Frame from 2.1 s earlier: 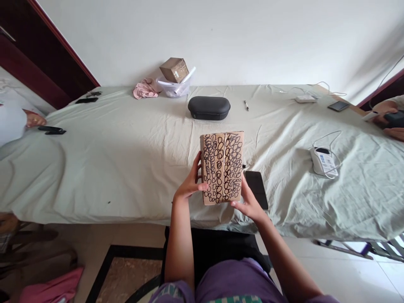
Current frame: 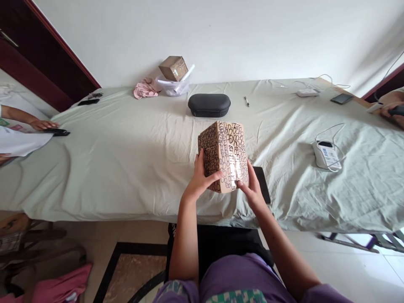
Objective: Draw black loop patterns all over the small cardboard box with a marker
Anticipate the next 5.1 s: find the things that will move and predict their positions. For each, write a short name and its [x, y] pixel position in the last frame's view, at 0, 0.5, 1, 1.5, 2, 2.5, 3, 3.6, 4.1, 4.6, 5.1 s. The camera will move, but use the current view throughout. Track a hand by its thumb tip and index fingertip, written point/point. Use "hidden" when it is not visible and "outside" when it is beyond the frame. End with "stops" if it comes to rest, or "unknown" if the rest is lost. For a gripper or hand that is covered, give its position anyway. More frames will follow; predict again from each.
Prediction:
small cardboard box with black loop patterns: [223, 157] [220, 157] [217, 156] [217, 156] [216, 156] [217, 157] [216, 156] [215, 157] [209, 157] [212, 157] [213, 158]
black marker: [244, 161] [244, 161] [238, 155] [234, 152] [237, 155] [256, 140] [230, 149] [226, 152] [271, 165] [242, 162] [233, 156]
left hand: [223, 172]/[203, 148] [208, 168]/[202, 151] [206, 166]/[204, 152] [206, 164]/[206, 152] [204, 166]/[206, 155] [205, 168]/[204, 153] [206, 168]/[203, 153] [206, 170]/[203, 154] [199, 171]/[197, 156] [202, 170]/[199, 157] [202, 170]/[200, 157]
right hand: [235, 181]/[244, 157] [241, 167]/[235, 161] [229, 156]/[229, 155] [232, 153]/[232, 154] [241, 162]/[230, 148] [243, 132]/[244, 133] [217, 148]/[215, 149] [215, 148]/[216, 152] [265, 166]/[263, 158] [245, 166]/[239, 159] [238, 162]/[233, 156]

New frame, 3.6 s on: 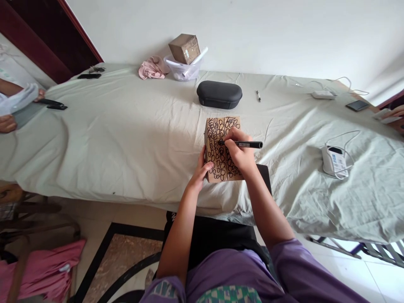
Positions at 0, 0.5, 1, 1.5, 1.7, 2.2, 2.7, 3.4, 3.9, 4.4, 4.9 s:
black marker: [244, 144] [282, 165] [247, 158] [239, 151] [237, 152] [243, 141] [251, 160] [249, 145] [248, 146] [243, 156] [246, 148]
right hand: [227, 140]/[228, 143] [275, 165]/[273, 157] [251, 164]/[245, 155] [243, 158]/[239, 151] [234, 153]/[236, 149] [242, 141]/[239, 143] [255, 151]/[246, 161] [246, 143]/[245, 142] [241, 144]/[242, 148] [243, 145]/[244, 158] [245, 143]/[246, 140]

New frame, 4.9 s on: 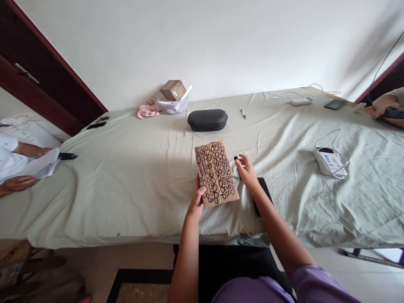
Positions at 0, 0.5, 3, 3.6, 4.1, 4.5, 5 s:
black smartphone: [263, 195] [262, 197] [248, 197] [259, 189] stops
right hand: [235, 161]/[237, 157] [259, 196]/[265, 187] [254, 182]/[239, 187] [259, 186]/[261, 178] [242, 183]/[233, 174] [240, 187]/[233, 174] [234, 204]/[232, 185]

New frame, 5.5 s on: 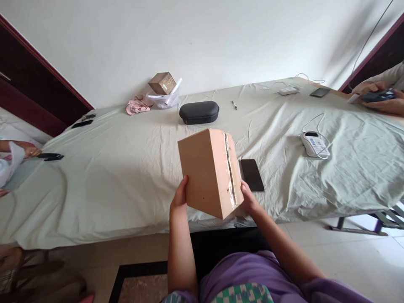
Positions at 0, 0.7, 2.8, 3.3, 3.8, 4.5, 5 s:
small cardboard box with black loop patterns: [210, 172] [213, 166] [206, 159] [203, 156] [206, 156] [209, 154] [209, 154]
black marker: hidden hidden hidden [234, 158] [255, 140] [216, 154] [216, 151]
right hand: [240, 183]/[228, 176] [232, 197]/[227, 173] [220, 151]/[218, 150] [224, 157]/[220, 151] [246, 128]/[232, 133] [199, 148]/[199, 149] [198, 148]/[200, 150]

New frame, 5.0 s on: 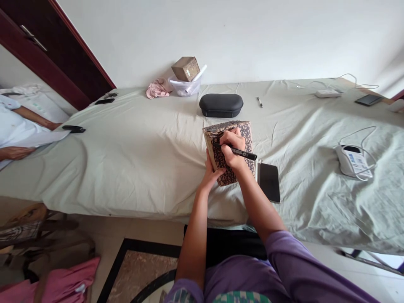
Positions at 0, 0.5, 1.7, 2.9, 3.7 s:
black marker: [241, 152] [273, 158] [250, 160] [259, 158] [247, 152]
right hand: [222, 145]/[223, 148] [260, 145]/[263, 149] [258, 165]/[252, 163] [260, 143]/[259, 157] [246, 155]/[246, 150]

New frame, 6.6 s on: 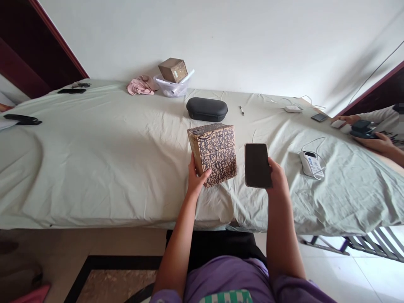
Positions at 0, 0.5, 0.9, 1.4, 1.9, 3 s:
black smartphone: [258, 165] [254, 175] [259, 177] stops
left hand: [210, 169]/[193, 154] [208, 170]/[193, 154] [207, 169]/[195, 153] [194, 164]/[200, 161] [203, 169]/[194, 156] unknown
right hand: [265, 157]/[256, 160] [255, 166]/[253, 166] [245, 164]/[228, 168] [234, 178]/[234, 156] [209, 197]/[228, 159] [239, 197]/[234, 166]

